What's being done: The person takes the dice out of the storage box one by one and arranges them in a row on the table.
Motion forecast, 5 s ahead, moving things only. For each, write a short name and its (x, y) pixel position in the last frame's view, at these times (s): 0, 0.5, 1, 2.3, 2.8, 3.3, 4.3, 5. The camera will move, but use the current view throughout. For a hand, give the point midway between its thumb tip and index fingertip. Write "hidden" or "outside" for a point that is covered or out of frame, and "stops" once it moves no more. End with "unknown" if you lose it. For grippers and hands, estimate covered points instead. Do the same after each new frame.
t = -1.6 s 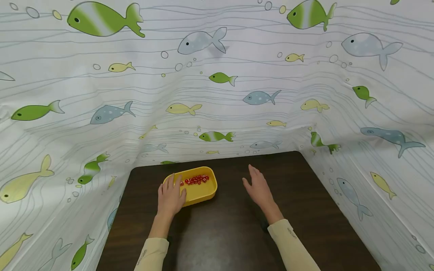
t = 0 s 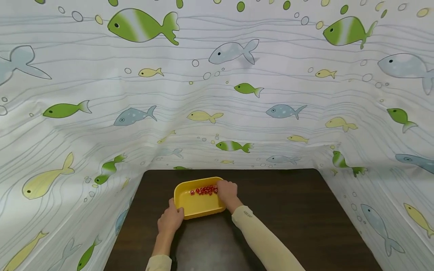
red die: hidden hidden hidden hidden hidden (228, 182) (233, 190) hidden
right hand: (214, 191) (216, 194) (213, 195) (212, 200) (214, 196) (223, 185) (228, 193) (229, 187)

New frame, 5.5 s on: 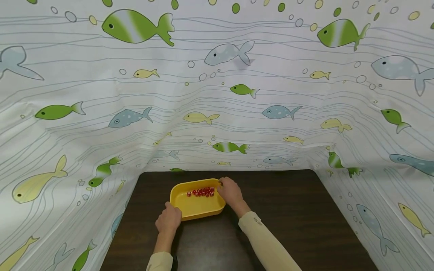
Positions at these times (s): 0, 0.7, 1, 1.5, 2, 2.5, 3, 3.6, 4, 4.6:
red die: hidden hidden hidden hidden hidden hidden hidden (219, 187) (224, 184) (234, 185)
right hand: (214, 187) (207, 196) (206, 198) (205, 199) (205, 198) (206, 196) (209, 193) (213, 189) (219, 185) (229, 184)

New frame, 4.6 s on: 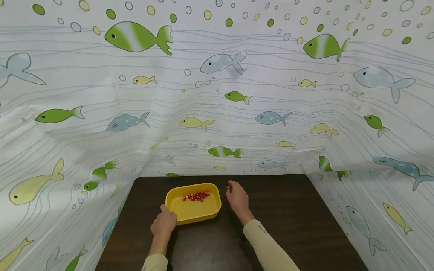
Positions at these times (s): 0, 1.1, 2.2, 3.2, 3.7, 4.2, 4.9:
red die: (229, 188) (230, 198) hidden (229, 199) stops
right hand: (224, 187) (227, 200) (226, 192) (203, 197) (201, 198) stops

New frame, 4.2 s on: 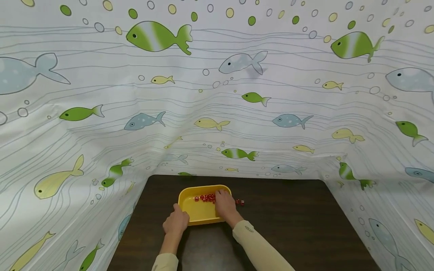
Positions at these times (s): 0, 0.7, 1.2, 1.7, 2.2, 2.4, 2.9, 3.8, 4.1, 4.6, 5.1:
red die: hidden hidden hidden hidden (217, 198) (219, 196) (224, 196) (239, 192) (246, 191) (251, 196) (247, 201)
right hand: (212, 199) (213, 201) (214, 204) (213, 204) (211, 201) (212, 200) (216, 198) (233, 194) (239, 194) (245, 198) (243, 202)

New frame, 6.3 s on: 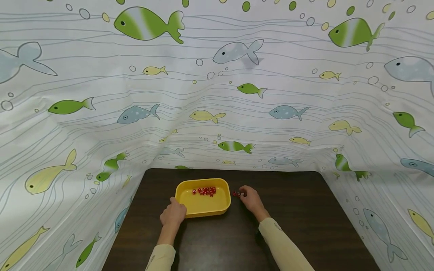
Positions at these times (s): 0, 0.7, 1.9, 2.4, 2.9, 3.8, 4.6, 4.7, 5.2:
right hand: (237, 195) (240, 194) (221, 184) (211, 190) (209, 194) (209, 197) stops

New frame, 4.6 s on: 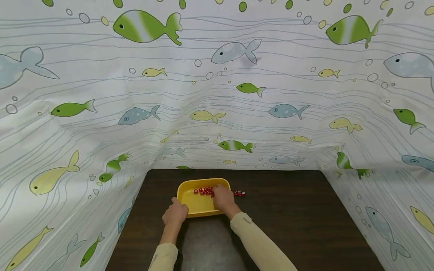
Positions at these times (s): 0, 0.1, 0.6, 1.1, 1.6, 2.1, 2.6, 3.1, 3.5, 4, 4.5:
red die: hidden hidden hidden hidden (213, 193) (217, 190) (224, 186) (233, 185) (241, 183) (253, 184) (257, 187)
right hand: (210, 197) (209, 197) (210, 200) (210, 200) (209, 199) (211, 194) (219, 191) (227, 188) (235, 186) (249, 185) (253, 189)

